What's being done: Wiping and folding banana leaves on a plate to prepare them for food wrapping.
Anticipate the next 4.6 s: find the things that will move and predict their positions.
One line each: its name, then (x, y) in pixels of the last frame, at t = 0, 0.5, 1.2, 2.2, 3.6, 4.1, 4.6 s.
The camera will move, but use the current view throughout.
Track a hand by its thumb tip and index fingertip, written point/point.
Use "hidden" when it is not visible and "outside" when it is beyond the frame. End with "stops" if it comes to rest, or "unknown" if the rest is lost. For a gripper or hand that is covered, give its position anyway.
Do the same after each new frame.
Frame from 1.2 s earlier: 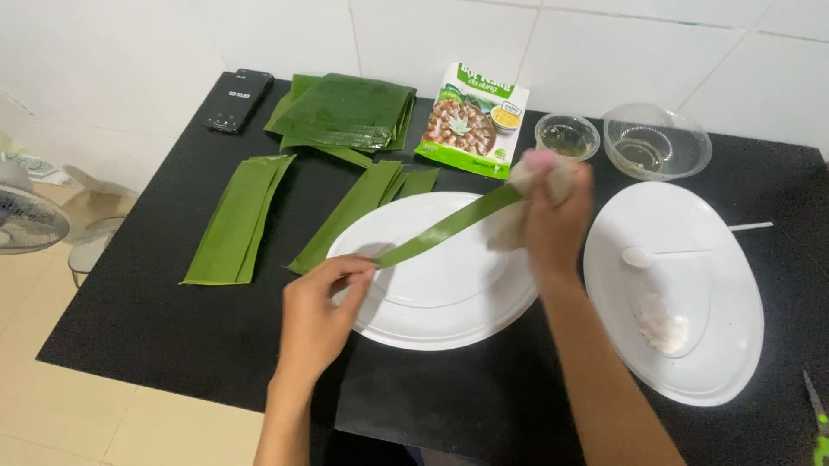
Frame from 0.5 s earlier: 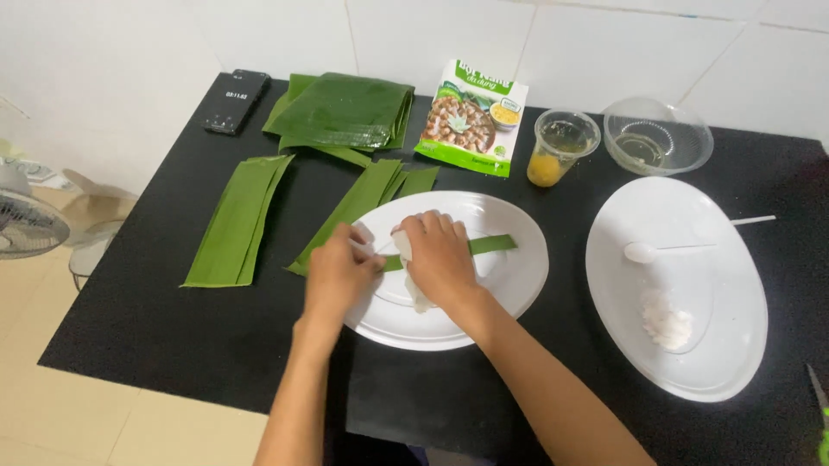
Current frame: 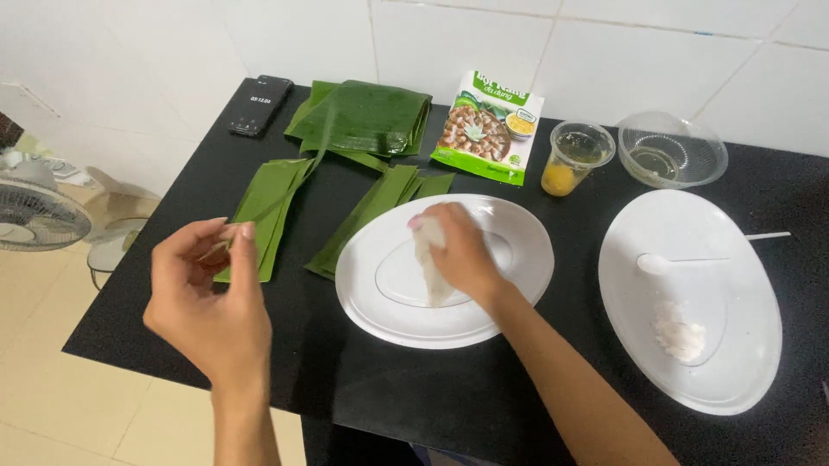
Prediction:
narrow banana leaf strip: (288, 184) (467, 232) (427, 263) (299, 208) (439, 283) (397, 241) (252, 200)
off-white wiping cloth: (431, 256) (501, 289) (529, 242) (443, 259) (478, 252) stops
left hand: (240, 225)/(219, 224) (475, 228)/(474, 217) (392, 269)/(397, 276) (290, 243)/(285, 241) (392, 314)/(400, 295) (357, 274)/(364, 269) (253, 231)/(236, 220)
right hand: (436, 244)/(414, 226) (487, 220)/(467, 239) (511, 188)/(500, 196) (443, 253)/(441, 222) (478, 238)/(478, 226) (478, 243)/(478, 220) (474, 240)/(473, 221)

